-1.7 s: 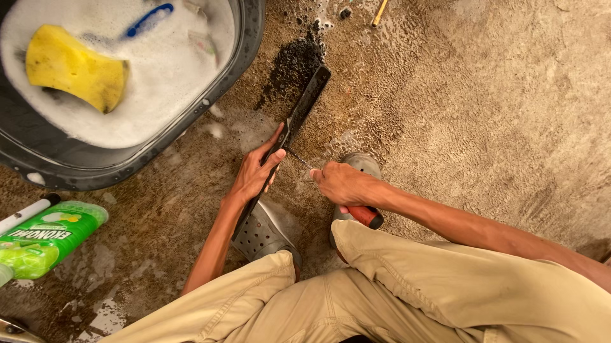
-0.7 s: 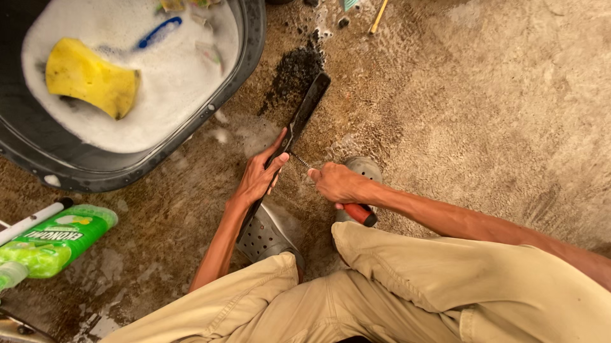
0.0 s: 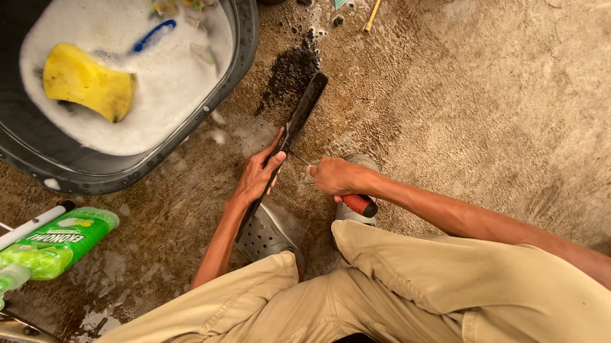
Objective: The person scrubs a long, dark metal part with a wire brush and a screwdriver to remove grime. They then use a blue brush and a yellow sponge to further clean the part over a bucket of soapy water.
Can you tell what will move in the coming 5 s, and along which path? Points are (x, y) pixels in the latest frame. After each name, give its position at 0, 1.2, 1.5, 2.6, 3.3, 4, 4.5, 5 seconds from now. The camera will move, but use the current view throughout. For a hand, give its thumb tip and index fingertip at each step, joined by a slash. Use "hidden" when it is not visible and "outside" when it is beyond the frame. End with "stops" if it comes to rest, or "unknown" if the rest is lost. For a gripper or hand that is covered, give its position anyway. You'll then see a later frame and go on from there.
long black chain guard: (276, 155) (267, 168) (264, 171) (259, 166) (260, 171) stops
red-handled screwdriver: (333, 184) (346, 178) (346, 175) (342, 175) (341, 173) stops
left hand: (279, 157)/(277, 130) (257, 138)/(277, 154) (254, 141)/(289, 153) (278, 169)/(264, 159) (274, 170)/(261, 147) (276, 170)/(263, 141) stops
right hand: (308, 167)/(329, 191) (314, 155)/(338, 181) (313, 153)/(335, 180) (323, 160)/(327, 178) (323, 161)/(339, 181) (324, 161)/(345, 186) (322, 162)/(341, 185) (339, 177)/(320, 158)

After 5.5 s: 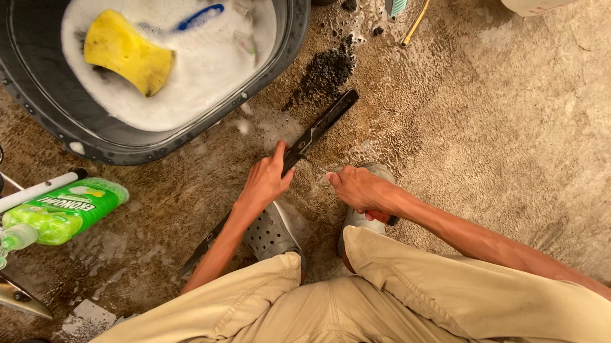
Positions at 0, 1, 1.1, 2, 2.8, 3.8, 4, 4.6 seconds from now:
red-handled screwdriver: (349, 190) (338, 187) (334, 188) (340, 189) (350, 174) (348, 174) (345, 179) (350, 175)
left hand: (291, 167)/(285, 143) (284, 156)/(283, 150) (285, 157)/(282, 150) (289, 159)/(290, 153) (296, 165)/(299, 145) stops
right hand: (341, 187)/(340, 176) (322, 180)/(334, 180) (324, 183)/(334, 183) (318, 174)/(340, 190) (328, 169)/(355, 185) (325, 170)/(349, 184) (321, 173)/(348, 193) (326, 170)/(351, 190)

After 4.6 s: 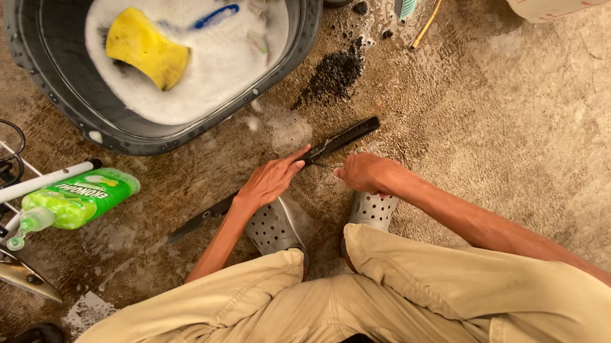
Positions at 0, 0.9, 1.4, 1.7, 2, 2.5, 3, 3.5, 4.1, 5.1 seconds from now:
long black chain guard: (275, 175) (271, 177) (273, 176) (272, 175) (274, 170) (309, 140) (302, 129) (293, 131) (263, 137) (256, 140)
red-handled screwdriver: (355, 176) (355, 177) (350, 179) (346, 181) (347, 176) (341, 176) (358, 166) (374, 138) stops
left hand: (302, 164)/(304, 148) (300, 162)/(303, 146) (302, 163)/(306, 145) (300, 162)/(305, 145) (297, 157)/(305, 140) (319, 128)/(330, 115) (300, 129)/(304, 115) (293, 129)/(290, 118) (283, 135)/(279, 93) (277, 131)/(289, 94)
right hand: (332, 171)/(356, 192) (335, 166)/(359, 179) (332, 171)/(361, 188) (327, 173)/(356, 189) (325, 173)/(354, 185) (329, 187)/(333, 176) (349, 177)/(359, 171) (367, 141)/(369, 122) (379, 157)/(386, 151) (372, 152)/(383, 150)

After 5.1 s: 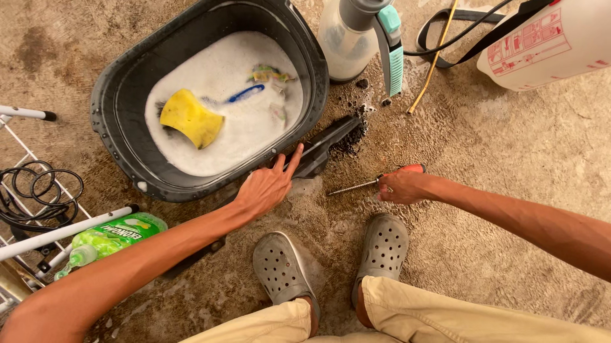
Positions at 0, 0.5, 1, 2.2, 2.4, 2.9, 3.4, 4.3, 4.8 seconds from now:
long black chain guard: (269, 187) (278, 182) (275, 187) (253, 209) (251, 213) (222, 168) (115, 99) outside outside
blue-handled brush: (239, 96) (239, 96) (239, 96) (239, 96) (239, 96) (239, 96) (239, 96) (223, 101) (210, 83)
left hand: (288, 178)/(298, 147) (293, 184)/(299, 148) (278, 182)/(287, 174) (257, 195)/(267, 215) (267, 198)/(272, 215) (245, 187)/(238, 187) (50, 86)/(118, 65) outside outside
right hand: (375, 197)/(386, 195) (373, 196)/(383, 194) (357, 195)/(362, 194) (278, 180)/(288, 182) (280, 190)/(286, 183) (297, 159)/(286, 170) (225, 112)/(218, 131) (243, 110)/(237, 98) (203, 82)/(208, 73)

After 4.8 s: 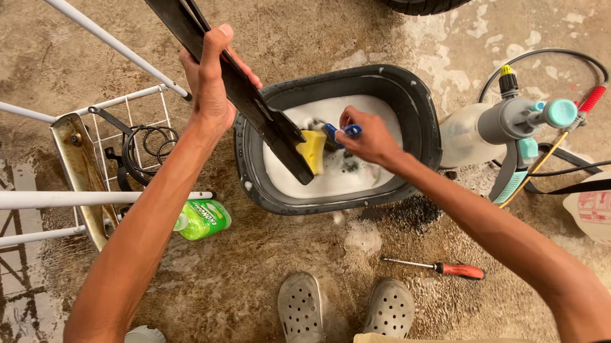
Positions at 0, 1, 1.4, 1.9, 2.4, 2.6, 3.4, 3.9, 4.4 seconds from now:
long black chain guard: (227, 74) (235, 110) (237, 136) (244, 146) (255, 127) (252, 125) (253, 114) (244, 114) (249, 113)
blue-handled brush: (339, 133) (346, 149) (345, 173) (350, 171) (352, 179) (351, 169) (359, 160) (374, 155) (350, 184)
left hand: (224, 32)/(229, 53) (230, 74)/(240, 100) (254, 122)/(255, 139) (254, 126)/(262, 142) (230, 139)/(246, 120) (237, 136)/(262, 133) (237, 118)/(258, 118) (230, 121)/(252, 117) (234, 117)/(261, 120)
right hand: (335, 131)/(341, 125) (335, 160)/(332, 154) (340, 176)/(334, 171) (340, 176)/(337, 167) (339, 184)/(334, 171) (344, 170)/(341, 160) (352, 167)/(350, 159) (365, 168)/(371, 161) (324, 176)/(322, 161)

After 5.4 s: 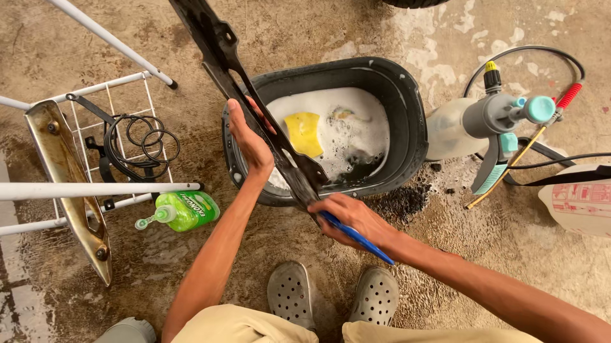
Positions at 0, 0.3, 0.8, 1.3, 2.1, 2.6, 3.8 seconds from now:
long black chain guard: (247, 103) (254, 107) (256, 110) (268, 112) (258, 112) (256, 115) (277, 117)
blue-handled brush: (340, 225) (350, 234) (349, 249) (343, 206) (349, 252) (337, 236) (343, 190)
left hand: (229, 104)/(255, 110) (237, 106)/(262, 113) (239, 113)/(264, 118) (250, 113)/(272, 118) (241, 113)/(265, 117) (241, 115)/(265, 120) (266, 119)/(283, 124)
right hand: (324, 221)/(313, 208) (337, 234)/(327, 225) (332, 242)/(322, 230) (323, 200)/(319, 190) (334, 249)/(325, 237) (323, 230)/(316, 221) (324, 183)/(324, 170)

